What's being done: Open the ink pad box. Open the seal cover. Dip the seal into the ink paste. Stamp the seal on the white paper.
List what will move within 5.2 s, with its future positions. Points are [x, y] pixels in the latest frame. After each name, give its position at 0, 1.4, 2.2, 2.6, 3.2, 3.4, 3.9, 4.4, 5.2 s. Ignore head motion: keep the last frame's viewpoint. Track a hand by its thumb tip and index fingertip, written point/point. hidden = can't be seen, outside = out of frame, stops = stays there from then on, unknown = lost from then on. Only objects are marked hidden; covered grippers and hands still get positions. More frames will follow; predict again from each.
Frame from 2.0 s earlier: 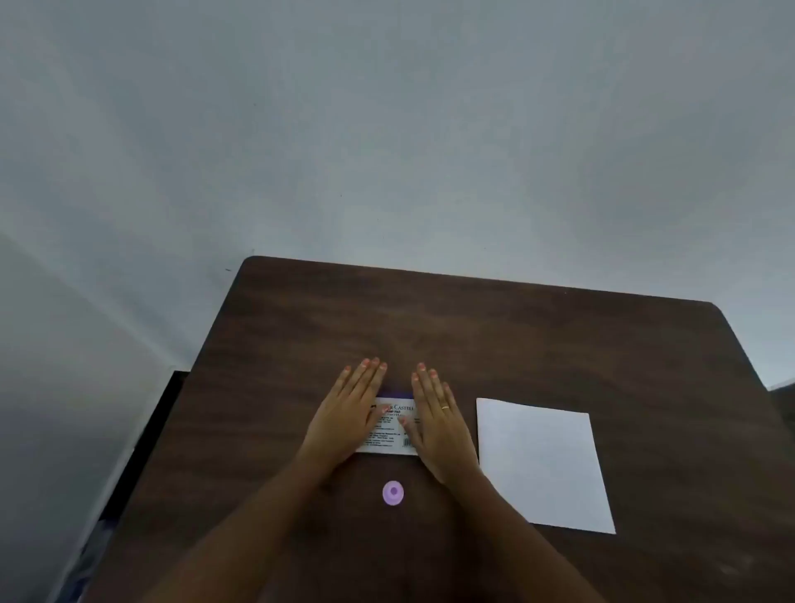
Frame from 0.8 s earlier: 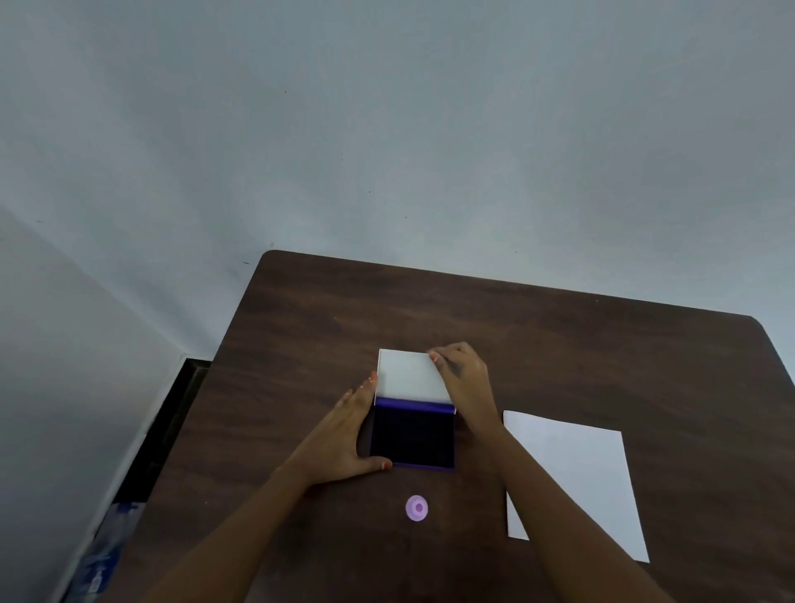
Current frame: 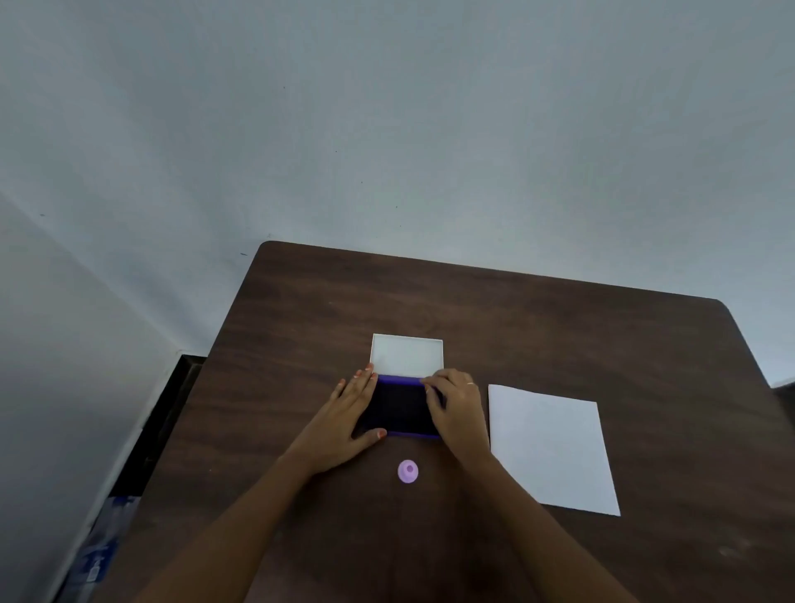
small pink seal stamp: [407, 470] [452, 449] [421, 403] [386, 390] [378, 395] [376, 394] [394, 383] [526, 401] [635, 426]
left hand: [387, 428]/[375, 369] [408, 492]/[410, 459] [380, 434]/[370, 395] [389, 430]/[360, 370] [390, 432]/[366, 376] [390, 432]/[366, 376] [390, 428]/[363, 372] [449, 417]/[452, 383] [593, 453]/[572, 397]
right hand: [431, 390]/[425, 381] [453, 451]/[448, 443] [422, 403]/[421, 392] [386, 383]/[386, 373] [379, 397]/[378, 377] [380, 399]/[374, 374] [404, 381]/[406, 371] [520, 403]/[513, 395] [644, 430]/[638, 419]

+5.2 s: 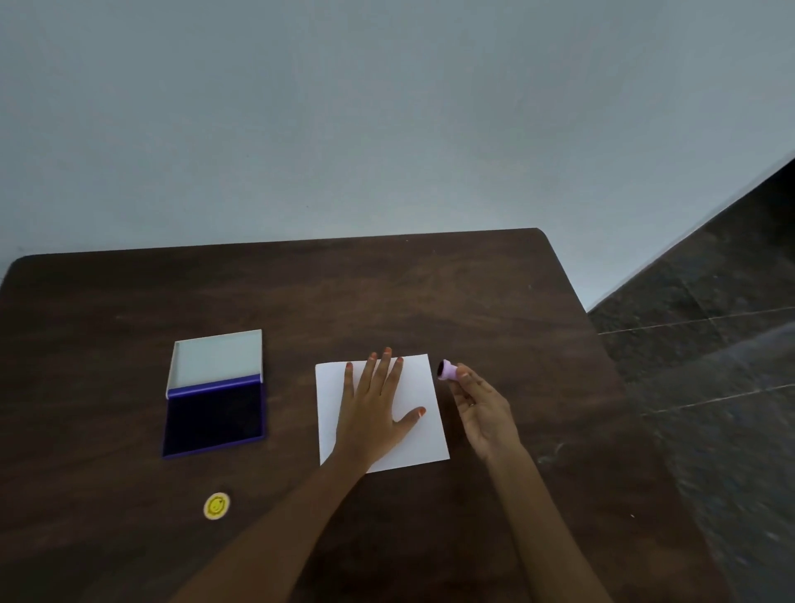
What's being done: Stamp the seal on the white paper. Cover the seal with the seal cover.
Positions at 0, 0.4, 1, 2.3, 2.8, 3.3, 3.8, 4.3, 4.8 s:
small pink seal stamp: [447, 370] [434, 361] [419, 365] [423, 361] [471, 347] [469, 349] [455, 361] [325, 422] [248, 469]
left hand: [423, 405]/[400, 355] [426, 403]/[399, 355] [428, 404]/[400, 360] [426, 404]/[400, 355] [426, 404]/[399, 354] [426, 405]/[397, 355] [410, 400]/[385, 356] [234, 467]/[220, 436] [227, 508]/[228, 473]
right hand: [454, 372]/[450, 363] [439, 358]/[443, 346] [417, 363]/[417, 354] [422, 360]/[427, 356] [473, 353]/[471, 348] [477, 356]/[470, 352] [461, 364]/[460, 358] [326, 423]/[330, 410] [252, 469]/[254, 454]

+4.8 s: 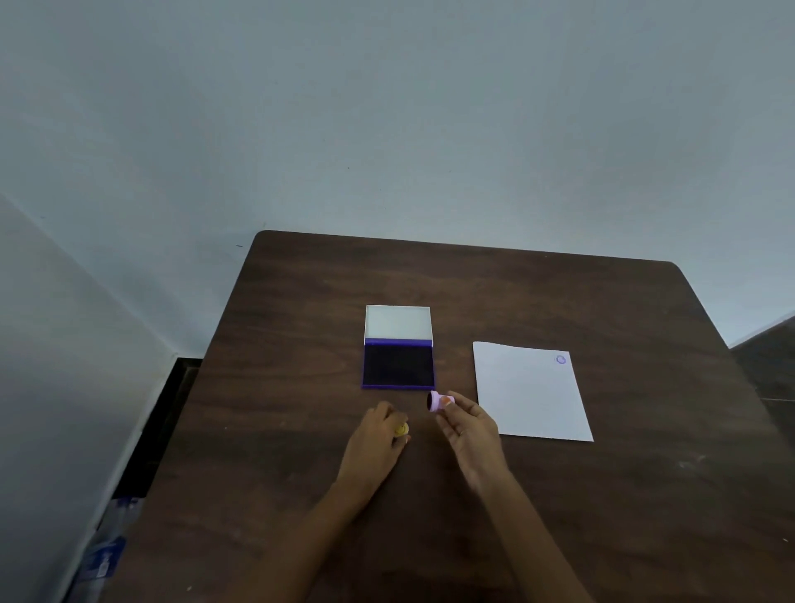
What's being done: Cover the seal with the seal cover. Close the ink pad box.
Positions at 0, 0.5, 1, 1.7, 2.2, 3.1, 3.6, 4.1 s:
small pink seal stamp: [439, 402] [418, 394] [414, 396] [405, 403] [399, 410] stops
round seal cover with yellow smiley: [402, 429] [398, 404] [399, 400] [396, 409] hidden hidden hidden hidden
left hand: [410, 434]/[409, 408] [399, 404]/[404, 398] [397, 400]/[404, 394] [393, 406]/[397, 399] [347, 372]/[351, 364] [377, 313]/[365, 303] [363, 334]/[364, 322] [365, 384]/[369, 377]
right hand: [442, 402]/[442, 392] [420, 397]/[419, 384] [400, 391]/[408, 388] [400, 398]/[401, 392] [392, 402]/[404, 381] [427, 312]/[440, 305] [439, 331]/[433, 326] [428, 387]/[427, 374]

